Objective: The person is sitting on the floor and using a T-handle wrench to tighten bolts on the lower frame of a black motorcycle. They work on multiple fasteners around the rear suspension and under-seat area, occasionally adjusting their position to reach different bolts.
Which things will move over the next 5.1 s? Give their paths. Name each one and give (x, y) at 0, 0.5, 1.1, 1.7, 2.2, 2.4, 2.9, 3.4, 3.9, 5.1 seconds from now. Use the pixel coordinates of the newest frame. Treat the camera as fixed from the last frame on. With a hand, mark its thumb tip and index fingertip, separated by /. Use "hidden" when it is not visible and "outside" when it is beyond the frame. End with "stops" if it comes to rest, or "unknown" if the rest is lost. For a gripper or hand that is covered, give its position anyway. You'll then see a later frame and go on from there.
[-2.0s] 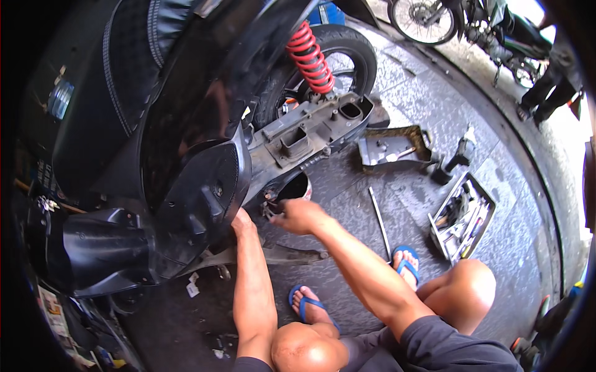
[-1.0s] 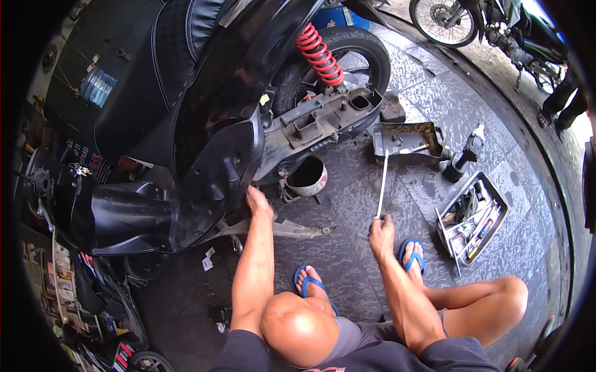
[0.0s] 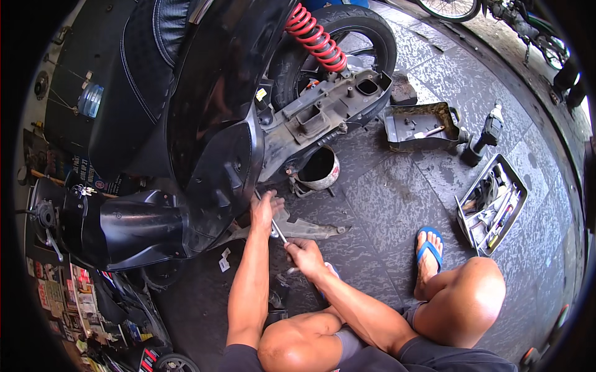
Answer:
steel T-handle wrench: (278, 232) (276, 233) (290, 232) (288, 231) (284, 237) (290, 231) (278, 239) (284, 235) (287, 231) (282, 235)
left hand: (268, 194)/(262, 188) (289, 237)/(299, 246) (303, 244)/(306, 253) (304, 241)/(307, 251) (299, 238)/(302, 245) (301, 231)/(305, 240) (297, 243)/(301, 250) (299, 232)/(303, 238) (294, 225)/(298, 233) (292, 227)/(295, 237)
right hand: (289, 244)/(286, 244) (297, 245)/(288, 243) (299, 264)/(296, 272) (307, 277)/(311, 257) (302, 277)/(305, 256) (300, 283)/(300, 263) (306, 270)/(310, 257) (295, 287)/(296, 265) (305, 279)/(310, 258) (291, 286)/(292, 259)

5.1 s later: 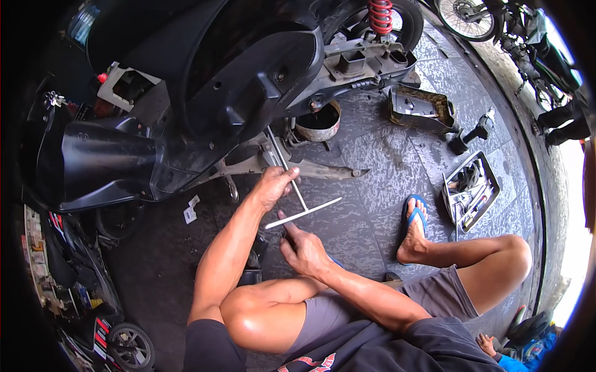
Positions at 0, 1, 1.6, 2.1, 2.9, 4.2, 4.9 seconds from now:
steel T-handle wrench: (289, 174) (281, 177) (286, 181) (277, 178) (276, 178) (353, 175) (365, 171)
left hand: (298, 168)/(298, 181) (273, 143)/(277, 154) (282, 124)/(251, 111) (261, 96)/(241, 101) (258, 96)/(241, 107) (243, 102)/(250, 101) (332, 114)/(338, 118)
right hand: (292, 234)/(295, 203) (297, 206)/(285, 222) (301, 206)/(284, 219) (292, 199)/(276, 199) (283, 204)/(273, 208) (362, 211)/(359, 208) (393, 203)/(390, 208)

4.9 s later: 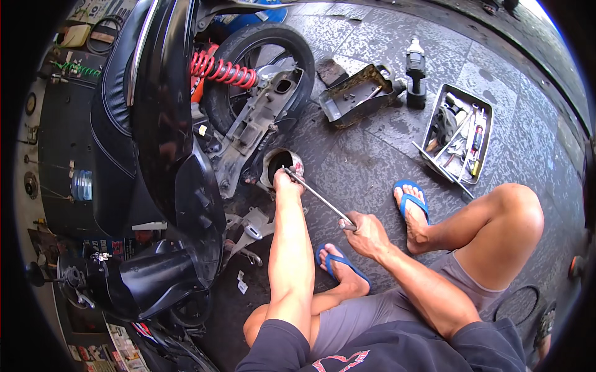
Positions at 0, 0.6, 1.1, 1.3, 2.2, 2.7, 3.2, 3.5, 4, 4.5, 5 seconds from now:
steel T-handle wrench: (322, 199) (371, 153) (363, 159) (364, 146) (324, 170) (313, 175) (303, 174) (314, 174) (318, 170) (311, 165) (316, 163)
small metal bolt: (283, 167) (318, 142) (304, 149) (311, 151) (274, 141) (269, 144) hidden hidden hidden hidden hidden
left hand: (281, 165)/(286, 165) (312, 147)/(317, 143) (308, 153)/(316, 148) (312, 155)/(319, 152) (276, 149)/(280, 150) (272, 152)/(276, 151) (277, 157)/(294, 146) (325, 173)/(342, 182) (326, 165)/(337, 175) (329, 170)/(339, 180) (316, 160)/(327, 167)
right hand: (343, 220)/(349, 223) (402, 158)/(403, 158) (388, 160)/(388, 161) (384, 146)/(386, 152) (345, 166)/(342, 179) (334, 181)/(335, 182) (323, 188)/(325, 184) (336, 177)/(330, 187) (346, 189)/(349, 181) (351, 194)/(348, 184) (325, 170)/(338, 167)

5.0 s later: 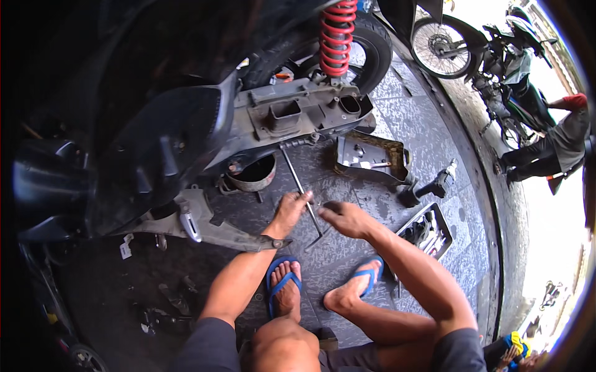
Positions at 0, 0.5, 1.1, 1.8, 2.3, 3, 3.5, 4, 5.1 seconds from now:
steel T-handle wrench: (303, 193) (293, 201) (288, 197) (299, 209) (339, 202) (339, 199) (313, 201) (294, 200) (290, 200)
left hand: (306, 192)/(309, 204) (258, 141)/(273, 131) (253, 138)/(264, 127) (253, 141)/(263, 130) (260, 144)/(268, 139) (257, 143)/(265, 136) (264, 143)/(273, 137) (268, 141)/(279, 140) (274, 154)/(283, 153)
right hand: (319, 215)/(325, 215) (301, 221)/(303, 231) (300, 216)/(295, 223) (316, 227)/(315, 235) (358, 220)/(359, 219) (358, 215)/(359, 216) (327, 225)/(330, 229) (303, 224)/(303, 219) (295, 216)/(295, 214)

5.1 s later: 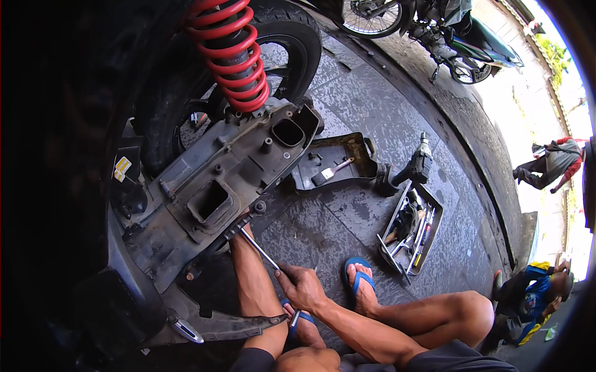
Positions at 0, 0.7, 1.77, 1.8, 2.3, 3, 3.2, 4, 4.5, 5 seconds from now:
steel T-handle wrench: (266, 257) (274, 273) (286, 272) (287, 272) (276, 259) (276, 258) (276, 258) (277, 259) (279, 252) (277, 253)
left hand: (226, 214)/(236, 209) (229, 219)/(234, 229) (228, 210)/(236, 217) (228, 210)/(236, 217) (296, 268)/(300, 281) (287, 258)/(291, 269) (286, 255)/(291, 266) (267, 238)/(274, 251) (253, 224)/(265, 236) (217, 209)/(225, 203)
right hand: (280, 273)/(278, 267) (290, 267)/(282, 273) (312, 289)/(307, 296) (313, 292)/(312, 293) (312, 300)/(295, 304) (307, 309)/(298, 295) (314, 297)/(312, 276) (337, 274)/(333, 260) (281, 265)/(290, 261) (279, 259)/(280, 262)

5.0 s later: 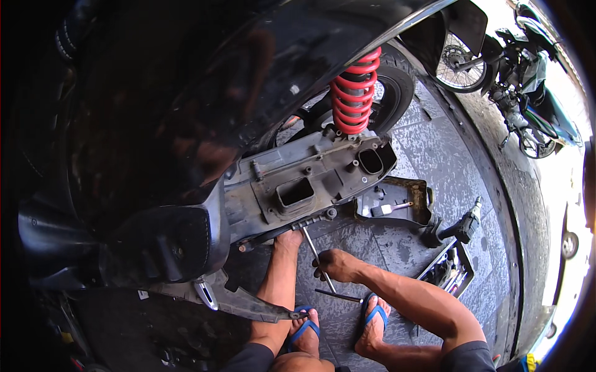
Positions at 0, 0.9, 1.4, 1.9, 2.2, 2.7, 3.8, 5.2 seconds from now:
steel T-handle wrench: (319, 261) (318, 263) (317, 261) (320, 265) (320, 260) (313, 264) (445, 284) (416, 325)
left hand: (280, 205)/(289, 202) (289, 216)/(303, 216) (296, 219)/(302, 218) (299, 218)/(304, 220) (312, 264)/(317, 261) (397, 319)/(389, 275) (293, 333)/(292, 328) (199, 326)/(191, 334)
right hand: (318, 266)/(317, 270) (311, 258)/(314, 264) (327, 278)/(325, 270) (333, 281)/(322, 285) (329, 285)/(326, 284) (331, 283)/(321, 292) (472, 287)/(472, 303) (430, 315)/(432, 305)

